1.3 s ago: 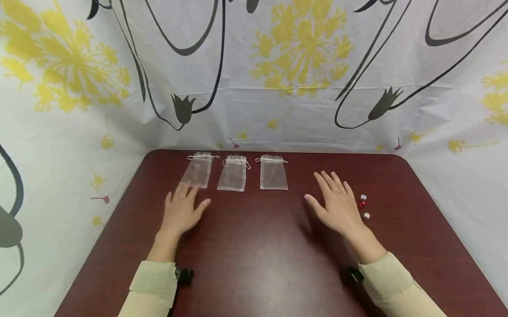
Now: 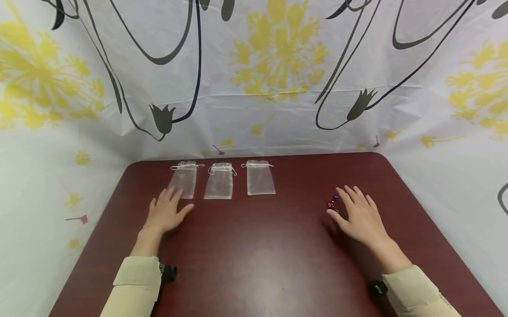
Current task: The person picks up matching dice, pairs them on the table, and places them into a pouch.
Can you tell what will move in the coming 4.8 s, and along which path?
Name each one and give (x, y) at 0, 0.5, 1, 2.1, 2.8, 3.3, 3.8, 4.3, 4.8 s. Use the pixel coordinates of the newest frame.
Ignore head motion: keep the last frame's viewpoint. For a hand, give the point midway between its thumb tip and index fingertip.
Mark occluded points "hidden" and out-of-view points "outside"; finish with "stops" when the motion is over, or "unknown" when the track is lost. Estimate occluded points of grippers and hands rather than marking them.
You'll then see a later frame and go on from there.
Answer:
blue die: (337, 210) (337, 210) (337, 210) (337, 210) (336, 212) (326, 205) (305, 211) (259, 216) (238, 220)
right hand: (337, 200) (339, 208) (343, 212) (342, 212) (339, 213) (331, 206) (308, 212) (263, 217) (242, 222)

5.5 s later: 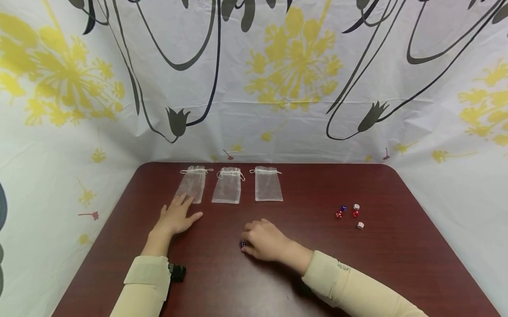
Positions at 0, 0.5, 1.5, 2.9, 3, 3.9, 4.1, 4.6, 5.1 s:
blue die: (344, 209) (344, 209) (344, 209) (344, 209) (344, 209) (344, 209) (344, 209) (344, 209) (349, 200)
right hand: (248, 247) (250, 239) (286, 195) (358, 187) (358, 188) (350, 209) (349, 209) (348, 210) (352, 202)

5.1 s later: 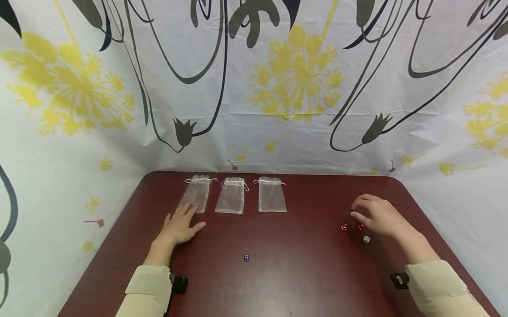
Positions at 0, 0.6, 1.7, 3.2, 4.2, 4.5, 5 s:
blue die: (353, 210) (346, 215) (290, 239) (267, 255) stops
right hand: (357, 213) (349, 218) (294, 241) (270, 257) (277, 222) stops

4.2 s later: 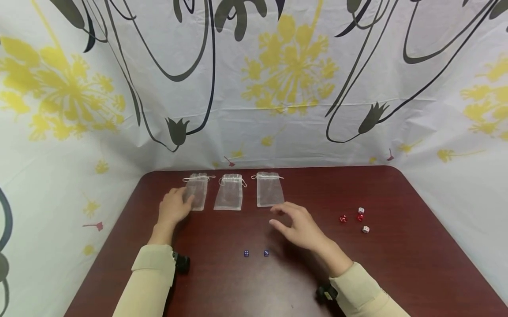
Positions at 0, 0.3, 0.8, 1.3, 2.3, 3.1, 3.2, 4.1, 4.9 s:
sheer white drawstring pouch: (195, 191) (195, 191) (198, 193) (210, 186) (253, 204) (254, 206) (254, 205) (258, 209) (248, 206)
left hand: (193, 191) (188, 188) (194, 197) (205, 188) (245, 206) (243, 195) (243, 189) (255, 194) (244, 195)
right hand: (274, 218) (274, 220) (277, 219) (279, 211) (273, 191) (274, 195) (274, 195) (271, 198) (268, 199)

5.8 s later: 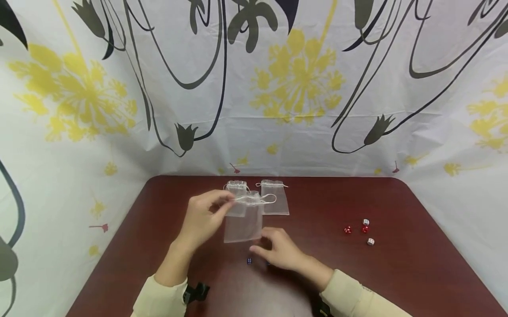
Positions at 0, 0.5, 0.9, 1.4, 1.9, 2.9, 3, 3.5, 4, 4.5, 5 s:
blue die: (249, 261) (250, 262) (251, 267) (260, 255) (281, 218) (268, 196) (264, 198) (247, 239) (247, 236) (244, 236) (241, 235)
sheer white drawstring pouch: (244, 219) (242, 214) (242, 216) (243, 219) (242, 220) (257, 221) (259, 223) (255, 222) (250, 221) (246, 219) (244, 219)
left hand: (240, 201) (237, 200) (236, 202) (237, 206) (237, 207) (256, 208) (258, 209) (255, 209) (247, 207) (243, 207) (239, 207)
right hand: (255, 246) (252, 264) (254, 269) (263, 257) (284, 221) (273, 199) (268, 200) (270, 195) (283, 196) (280, 222) (273, 243)

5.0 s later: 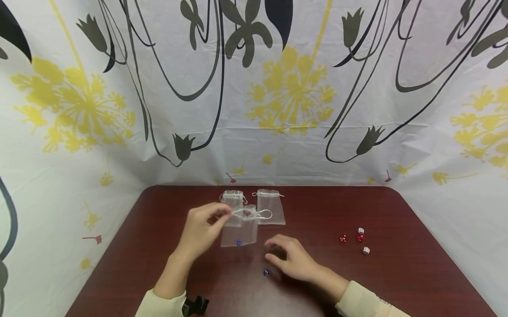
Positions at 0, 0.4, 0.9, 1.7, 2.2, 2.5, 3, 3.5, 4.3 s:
blue die: (238, 242) (238, 243) (237, 244) (237, 245) (237, 246) (240, 246) (245, 247) (245, 247) (257, 246)
blue die: (265, 272) (265, 272) (266, 272) (278, 219) (278, 208) (273, 206) (263, 226) (252, 247) (263, 243)
sheer white drawstring pouch: (240, 226) (240, 228) (239, 228) (239, 229) (240, 230) (243, 231) (248, 232) (247, 231) (252, 230)
left hand: (236, 215) (236, 216) (236, 216) (236, 217) (237, 217) (241, 218) (247, 219) (246, 218) (239, 214)
right hand: (269, 251) (265, 271) (267, 274) (280, 221) (281, 211) (275, 209) (257, 212) (265, 214) (275, 220)

